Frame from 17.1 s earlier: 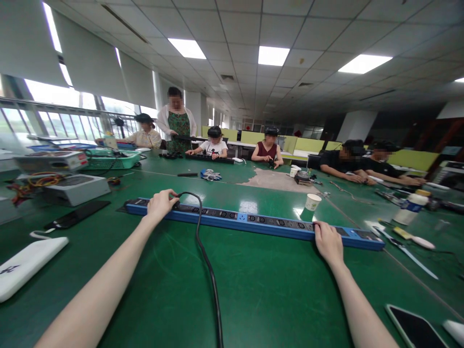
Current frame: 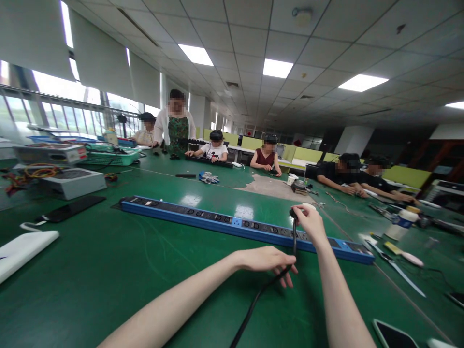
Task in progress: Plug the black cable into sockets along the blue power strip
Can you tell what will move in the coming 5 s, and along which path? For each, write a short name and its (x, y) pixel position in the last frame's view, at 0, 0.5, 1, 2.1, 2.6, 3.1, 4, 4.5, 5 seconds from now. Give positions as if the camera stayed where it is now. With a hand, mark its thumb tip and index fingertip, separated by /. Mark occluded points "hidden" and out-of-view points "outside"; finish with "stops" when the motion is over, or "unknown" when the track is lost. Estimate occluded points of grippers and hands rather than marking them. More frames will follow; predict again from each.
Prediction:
black power cable with plug: (283, 273) (241, 242) (258, 258) (261, 262) (264, 262) (264, 259) (276, 270) hidden hidden
left hand: (292, 261)/(296, 275) (264, 223)/(268, 223) (249, 226)/(252, 216) (246, 227)/(247, 219) stops
right hand: (296, 209)/(292, 209) (295, 226)/(297, 227) (289, 219)/(293, 223) (283, 222)/(289, 225) (282, 222)/(287, 227) (283, 221)/(289, 229) (310, 219)/(313, 223) unknown

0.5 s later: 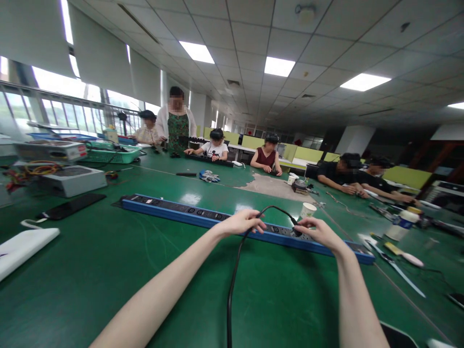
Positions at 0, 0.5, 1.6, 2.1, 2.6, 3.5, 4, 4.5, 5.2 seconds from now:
black power cable with plug: (242, 242) (259, 257) (262, 261) (264, 261) (265, 258) (276, 270) hidden hidden (286, 284)
left hand: (265, 223)/(269, 223) (250, 225)/(253, 216) (246, 227)/(248, 218) stops
right hand: (296, 226)/(299, 227) (290, 219)/(294, 223) (284, 221)/(290, 225) (282, 222)/(288, 227) (284, 221)/(289, 229) (311, 219)/(315, 223) unknown

